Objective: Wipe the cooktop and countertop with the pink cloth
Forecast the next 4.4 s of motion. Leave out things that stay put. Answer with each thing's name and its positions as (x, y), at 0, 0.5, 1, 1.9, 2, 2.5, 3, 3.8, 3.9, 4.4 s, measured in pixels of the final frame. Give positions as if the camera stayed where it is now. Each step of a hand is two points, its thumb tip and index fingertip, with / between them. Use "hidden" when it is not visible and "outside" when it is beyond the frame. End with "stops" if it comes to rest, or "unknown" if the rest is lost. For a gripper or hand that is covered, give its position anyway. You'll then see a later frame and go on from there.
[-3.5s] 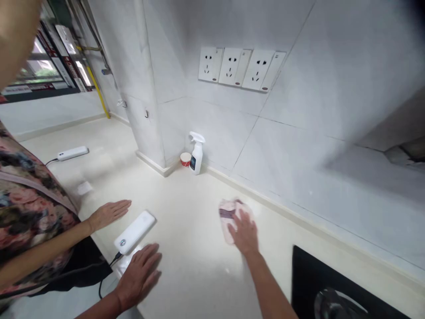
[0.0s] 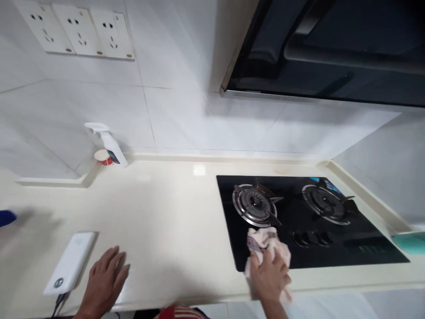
pink cloth with purple stripe: (267, 250) (181, 258) (328, 275) (227, 260) (227, 260) (214, 209) (186, 178) (189, 214) (207, 202) (178, 260)
right hand: (254, 253)/(262, 247) (179, 291)/(178, 275) (319, 276)/(330, 276) (220, 276)/(222, 261) (217, 275)/(219, 261) (205, 214)/(208, 204) (179, 182)/(182, 175) (191, 228)/(188, 217) (203, 212)/(204, 201) (180, 283)/(174, 270)

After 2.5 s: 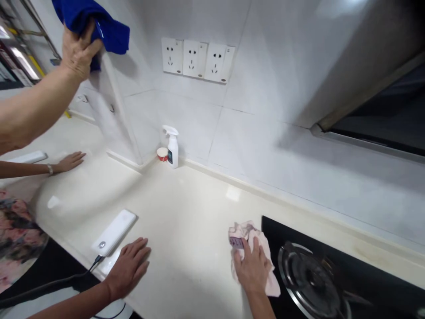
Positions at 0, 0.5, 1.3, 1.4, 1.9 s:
pink cloth with purple stripe: (251, 252) (227, 199) (220, 240) (245, 238) (194, 284)
right hand: (239, 251)/(244, 241) (219, 200)/(224, 194) (217, 258)/(217, 243) (236, 247)/(240, 235) (189, 312)/(187, 292)

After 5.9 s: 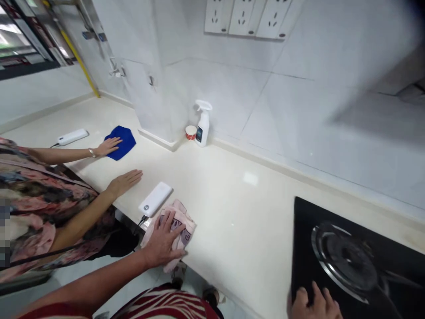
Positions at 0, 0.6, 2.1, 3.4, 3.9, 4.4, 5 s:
pink cloth with purple stripe: (171, 230) (258, 301) (257, 302) (276, 220) (264, 301) (215, 272) (230, 230)
left hand: (184, 253)/(185, 226) outside (252, 318)/(275, 315) (290, 239)/(290, 218) outside/(289, 317) (208, 290)/(226, 288) (226, 229)/(233, 208)
right hand: (305, 288)/(316, 280) (304, 288)/(313, 281) (305, 291)/(314, 282) (311, 291)/(313, 281) (310, 291)/(310, 281) (306, 291)/(308, 280) outside

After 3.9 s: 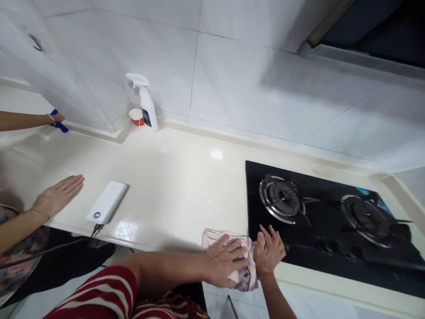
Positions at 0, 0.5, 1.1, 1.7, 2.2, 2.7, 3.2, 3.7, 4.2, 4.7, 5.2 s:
pink cloth with purple stripe: (231, 257) (188, 252) (192, 211) (192, 220) (193, 217) (226, 221) (209, 233) (210, 229) (207, 230) (210, 230) (215, 226)
left hand: (240, 284)/(248, 261) (182, 271)/(198, 262) (187, 211)/(190, 190) (146, 216)/(148, 207) (147, 218)/(149, 209) (147, 217)/(149, 208) (148, 218)/(150, 209) (148, 218)/(151, 208) (149, 218)/(151, 208) stops
right hand: (260, 234)/(261, 226) (258, 235)/(259, 227) (282, 292)/(276, 281) (219, 247)/(216, 238) (213, 216)/(215, 213) (247, 218)/(250, 217) (207, 265)/(205, 259) (187, 258)/(191, 258) (187, 257)/(189, 261) (193, 257)/(192, 252) (196, 246)/(194, 241)

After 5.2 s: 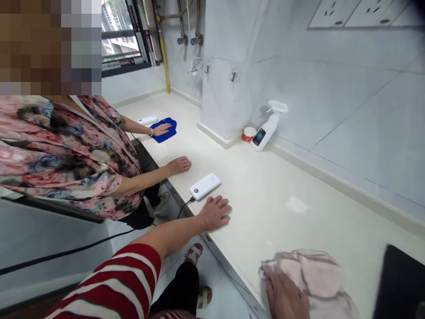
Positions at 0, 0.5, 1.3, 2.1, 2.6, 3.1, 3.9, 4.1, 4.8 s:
pink cloth with purple stripe: (311, 282) (344, 307) (314, 288) (319, 293) stops
right hand: (269, 280)/(265, 273) outside (262, 295)/(267, 304) (264, 292)/(268, 304) (265, 295)/(271, 308) (266, 298)/(274, 312) (264, 300)/(270, 313) (257, 291)/(264, 302) (262, 277)/(262, 278)

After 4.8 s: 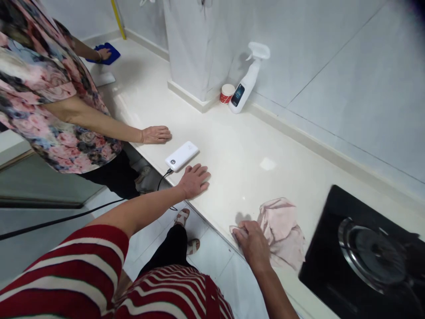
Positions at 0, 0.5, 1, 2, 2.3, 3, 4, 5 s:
pink cloth with purple stripe: (280, 232) (278, 234) (277, 234) (215, 202) (237, 226) outside (259, 225) (240, 225)
left hand: (207, 184)/(210, 176) (206, 183)/(209, 176) (207, 183)/(209, 176) (205, 180)/(208, 173) (206, 179)/(208, 172) (207, 178)/(208, 171) (205, 178)/(208, 171) (203, 176)/(207, 171)
right hand: (235, 228)/(236, 228) (238, 250)/(238, 245) (239, 247)/(234, 243) (207, 211)/(210, 199) (225, 242)/(230, 228) outside (282, 240)/(275, 228) (234, 236)/(232, 223)

